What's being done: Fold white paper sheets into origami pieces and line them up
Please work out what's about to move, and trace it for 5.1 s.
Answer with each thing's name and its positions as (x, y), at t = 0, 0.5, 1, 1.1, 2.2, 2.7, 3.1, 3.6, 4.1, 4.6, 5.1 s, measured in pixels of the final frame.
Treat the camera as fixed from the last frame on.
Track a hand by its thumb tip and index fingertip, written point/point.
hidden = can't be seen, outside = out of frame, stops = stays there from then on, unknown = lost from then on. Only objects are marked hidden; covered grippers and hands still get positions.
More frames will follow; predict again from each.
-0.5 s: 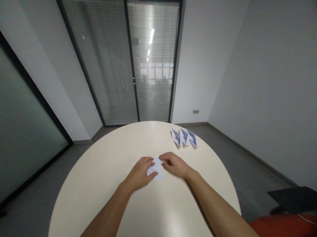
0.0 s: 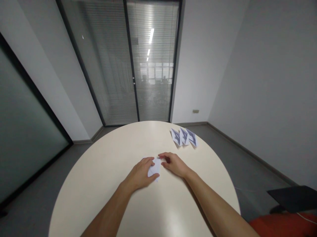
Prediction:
white folded paper sheet: (156, 169) (154, 169) (155, 160) (155, 160) (155, 156) (156, 161) (156, 164) (157, 166) (156, 166) (156, 160) (155, 160)
left hand: (156, 175)/(155, 166) (156, 178)/(156, 169) (154, 167)/(157, 166) (153, 166)/(157, 165) (148, 157)/(149, 158) (146, 160)/(147, 155) (145, 163)/(148, 160) (146, 164)/(152, 163) (149, 174)/(151, 168) (149, 168)/(151, 167) (147, 164)/(151, 155)
right hand: (163, 164)/(158, 157) (161, 163)/(157, 163) (163, 165)/(160, 164) (163, 165)/(159, 163) (165, 154)/(163, 151) (165, 154)/(162, 153) (166, 159)/(161, 158) (165, 161)/(159, 161) (168, 167)/(160, 163) (165, 163)/(162, 166) (166, 161)/(161, 158)

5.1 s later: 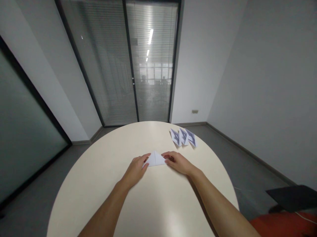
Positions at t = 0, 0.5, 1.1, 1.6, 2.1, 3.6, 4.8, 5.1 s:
left hand: (147, 164)/(152, 155) (149, 166)/(155, 162) (153, 168)/(158, 163) (154, 168)/(158, 163) (153, 168)/(158, 163) (151, 169)/(156, 164) (151, 164)/(155, 159) (152, 162)/(155, 157)
right hand: (166, 161)/(161, 158) (166, 162)/(159, 159) (162, 164)/(160, 162) (161, 165)/(160, 162) (160, 165)/(159, 162) (170, 160)/(163, 161) (162, 160)/(160, 159) (162, 157)/(161, 155)

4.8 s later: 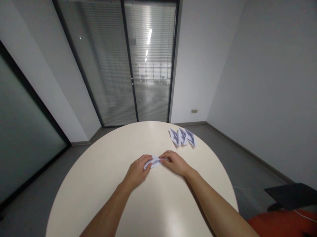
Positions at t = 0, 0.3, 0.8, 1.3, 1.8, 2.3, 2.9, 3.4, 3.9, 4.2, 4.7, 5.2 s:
left hand: (150, 164)/(155, 159) (151, 162)/(154, 157) (153, 164)/(155, 154) (150, 159)/(153, 159) (151, 164)/(154, 159) (153, 166)/(155, 160) (154, 168)/(155, 159) (154, 168)/(154, 159) (154, 168)/(154, 160) (154, 168)/(154, 159) (153, 168)/(154, 160) (150, 162)/(151, 152)
right hand: (161, 160)/(159, 159) (161, 157)/(160, 155) (164, 153)/(160, 149) (160, 165)/(155, 163) (159, 167)/(154, 165) (159, 169)/(154, 163) (159, 164)/(154, 160) (159, 167)/(154, 158) (159, 165)/(155, 157) (159, 163)/(156, 156) (159, 171)/(155, 159) (158, 164)/(154, 153)

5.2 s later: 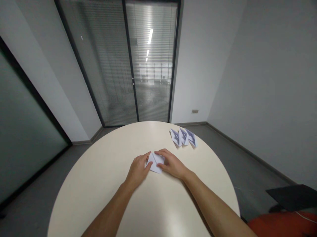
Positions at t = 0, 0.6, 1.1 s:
left hand: (150, 162)/(151, 153) (153, 159)/(155, 159) (149, 156)/(151, 157)
right hand: (159, 165)/(154, 153) (158, 160)/(155, 159) (162, 154)/(160, 155)

